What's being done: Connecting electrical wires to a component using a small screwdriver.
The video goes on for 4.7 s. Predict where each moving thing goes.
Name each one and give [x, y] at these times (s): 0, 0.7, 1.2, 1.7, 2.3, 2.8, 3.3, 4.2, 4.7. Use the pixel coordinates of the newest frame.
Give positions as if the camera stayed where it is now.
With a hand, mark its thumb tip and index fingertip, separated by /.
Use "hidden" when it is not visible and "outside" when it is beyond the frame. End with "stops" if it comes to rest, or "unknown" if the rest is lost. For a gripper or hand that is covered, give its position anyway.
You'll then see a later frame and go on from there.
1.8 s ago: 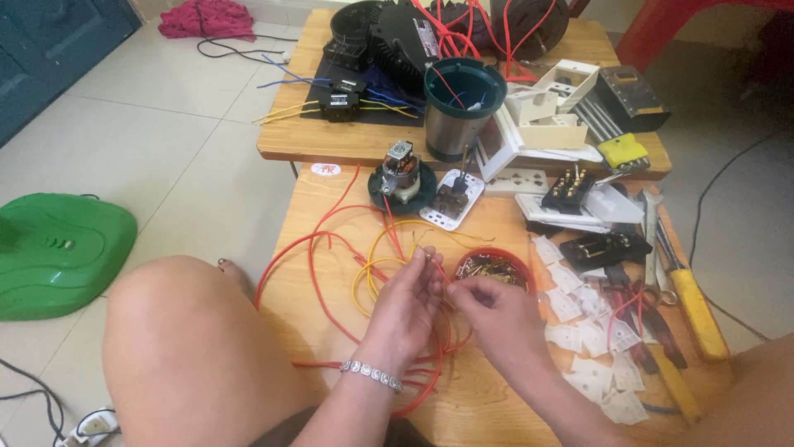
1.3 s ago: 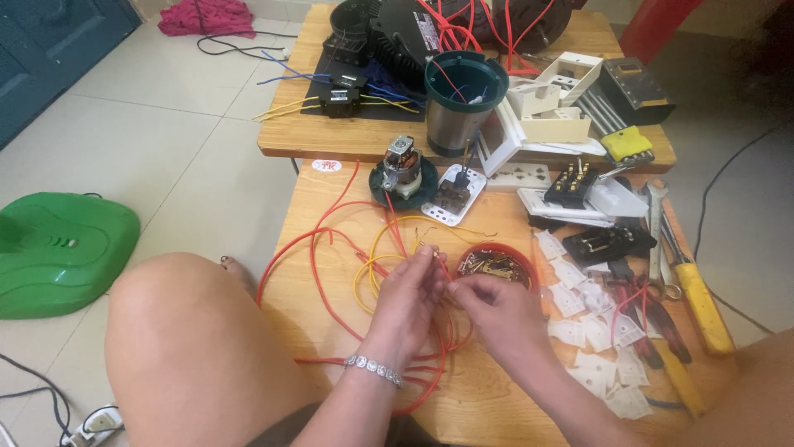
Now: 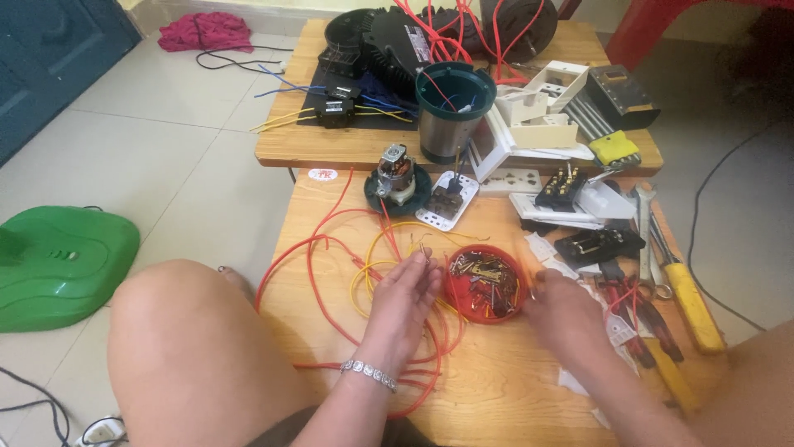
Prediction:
small orange screwdriver: [531, 288] [476, 296] [481, 299] [497, 305] [491, 300] [489, 298] [488, 296] [492, 295] [496, 299]
small metal terminal connector: [427, 253] [434, 257] [440, 261] [447, 268] stops
left hand: [420, 256]/[428, 249] [427, 262]/[436, 254] [432, 262]/[441, 255] [439, 264]/[449, 258] [440, 271]/[448, 264] stops
right hand: [528, 304]/[539, 282] [491, 312]/[476, 320] [500, 307]/[480, 328] [513, 295]/[488, 326] [503, 314]/[502, 327] [504, 304]/[498, 307] [500, 299]/[501, 301] [504, 301]/[499, 297] [500, 310]/[495, 294]

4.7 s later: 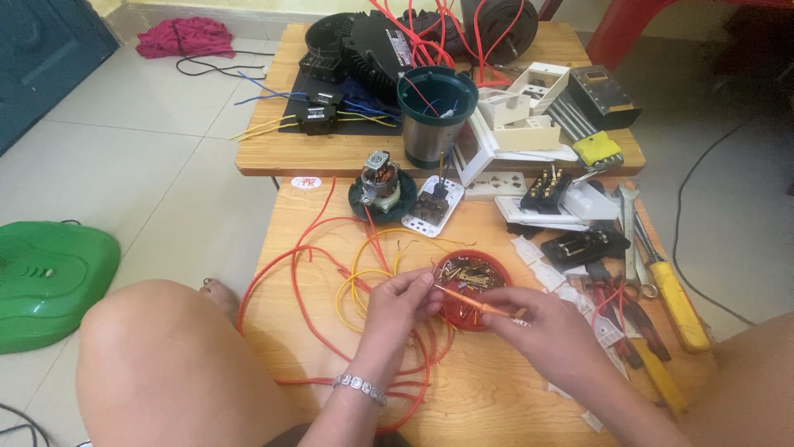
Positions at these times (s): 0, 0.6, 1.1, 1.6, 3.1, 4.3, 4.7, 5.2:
small orange screwdriver: [481, 307] [484, 303] [482, 302] [478, 303] [493, 277] [455, 276] stops
red electrical wire: [428, 349] [427, 349] [426, 347] [426, 348] [424, 337] [425, 330] stops
small metal terminal connector: [434, 281] [434, 281] [434, 280] [435, 281] [390, 253] [406, 262] stops
left hand: [427, 279]/[435, 272] [426, 279]/[436, 274] [427, 279]/[436, 274] [429, 280]/[438, 275] [387, 260]/[393, 254] [390, 251]/[402, 259] [392, 253]/[404, 257] [398, 254]/[405, 256]
right hand: [486, 317]/[480, 301] [488, 314]/[482, 298] [490, 311]/[486, 301] [491, 308]/[486, 306] [462, 291]/[462, 289] [424, 289]/[423, 286] stops

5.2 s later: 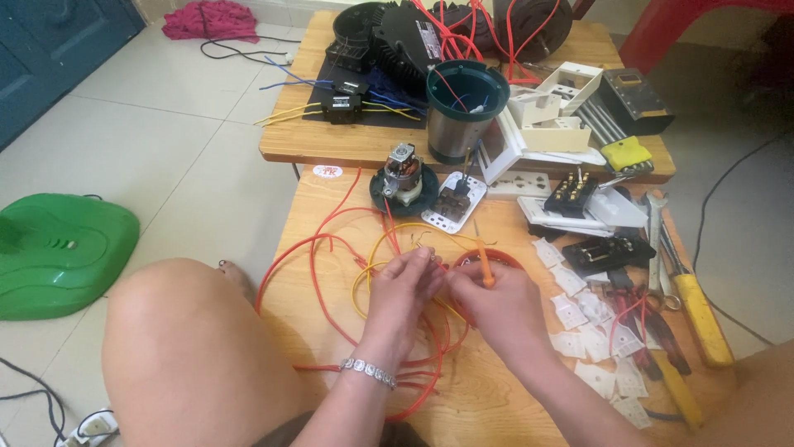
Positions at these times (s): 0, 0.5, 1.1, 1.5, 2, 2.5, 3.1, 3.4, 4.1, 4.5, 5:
small orange screwdriver: [486, 272] [482, 274] [492, 277] [495, 279] [495, 282] stops
red electrical wire: [447, 327] [447, 323] [449, 328] [457, 330] [458, 333] [462, 339] [473, 336] stops
small metal terminal connector: [435, 258] [433, 253] [438, 270] [451, 266] [453, 270] [456, 271] [460, 271] [461, 269] [462, 267] [464, 270] [464, 275]
left hand: [423, 248]/[428, 250] [421, 243]/[429, 245] [425, 263]/[428, 244] [441, 259]/[452, 256] [442, 261]/[450, 261] [444, 260]/[452, 263] [451, 263]/[460, 266] [452, 261]/[461, 262] [454, 260]/[462, 259] [455, 265]/[460, 263] [457, 270]/[463, 265]
right hand: [449, 285]/[447, 283] [448, 291]/[446, 280] [459, 282]/[457, 278] [469, 279]/[459, 280] [472, 284]/[463, 282] [475, 283]/[460, 284] [473, 288]/[466, 291] [476, 281]/[466, 286] [478, 277]/[468, 291] [476, 280]/[464, 294] [476, 282]/[466, 298]

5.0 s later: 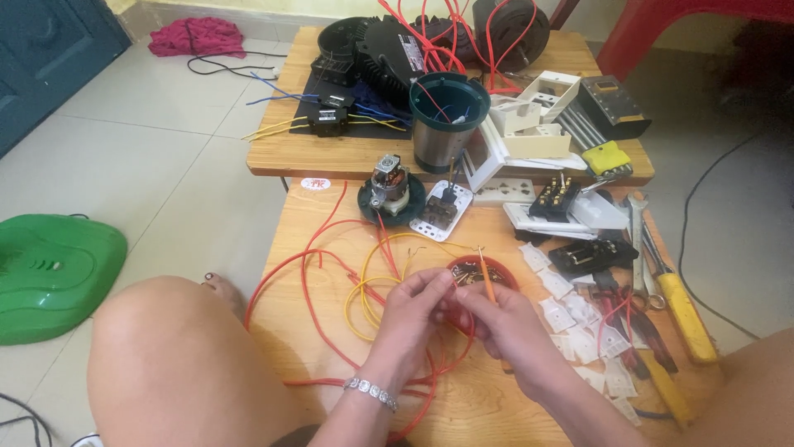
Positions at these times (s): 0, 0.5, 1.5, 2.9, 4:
small orange screwdriver: [489, 289] [490, 298] [493, 305] [493, 308] [498, 315]
red electrical wire: [469, 344] [472, 350] [473, 353] [472, 353] [481, 357]
left hand: [445, 278]/[451, 273] [446, 285]/[454, 285] [449, 287]/[455, 290] [449, 288]/[456, 287] [456, 294]/[461, 297]
right hand: [464, 290]/[455, 306] [458, 307]/[456, 317] [462, 312]/[459, 321] [468, 309]/[460, 316] [473, 318]/[463, 326]

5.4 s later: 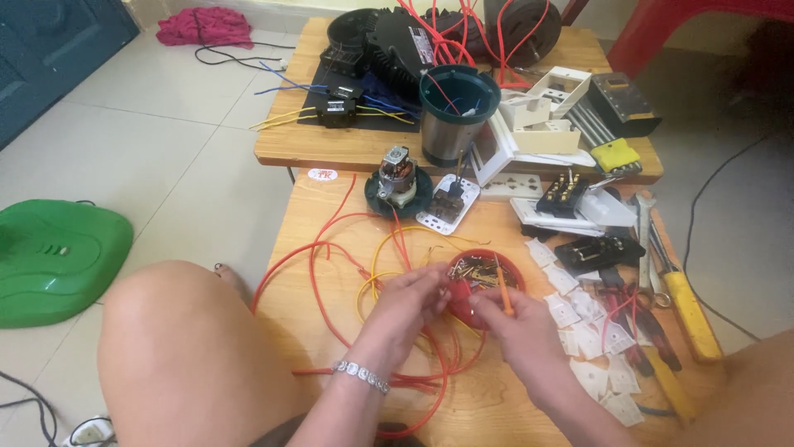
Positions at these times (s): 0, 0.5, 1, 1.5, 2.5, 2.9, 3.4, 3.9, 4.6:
left hand: [436, 276]/[449, 268] [433, 272]/[440, 254] [433, 272]/[440, 252] [437, 270]/[445, 251] [441, 267]/[450, 258] [444, 269]/[455, 258] [450, 268]/[457, 264] [447, 271]/[458, 264] [452, 275]/[459, 275]

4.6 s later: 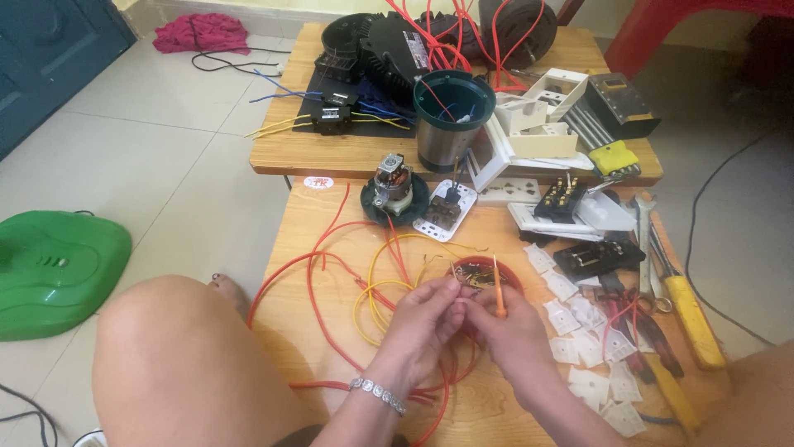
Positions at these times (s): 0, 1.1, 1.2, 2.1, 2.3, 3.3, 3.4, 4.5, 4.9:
small orange screwdriver: [500, 300] [497, 309] [497, 309] [505, 318] stops
red electrical wire: [471, 359] [459, 360] [458, 359] [458, 366] [457, 366] [450, 371] stops
small metal terminal connector: [459, 288] [455, 287] [454, 286] [457, 299] stops
left hand: [450, 283]/[458, 281] [447, 288]/[454, 286] [448, 290]/[455, 287] [450, 294]/[459, 295] [450, 294]/[458, 295] stops
right hand: [468, 304]/[472, 310] [501, 328]/[493, 304] [502, 327]/[495, 306] [512, 333]/[498, 311] [514, 333]/[498, 310] [504, 339]/[499, 325] [504, 340]/[503, 329] [513, 320]/[506, 334] [506, 332]/[498, 320]

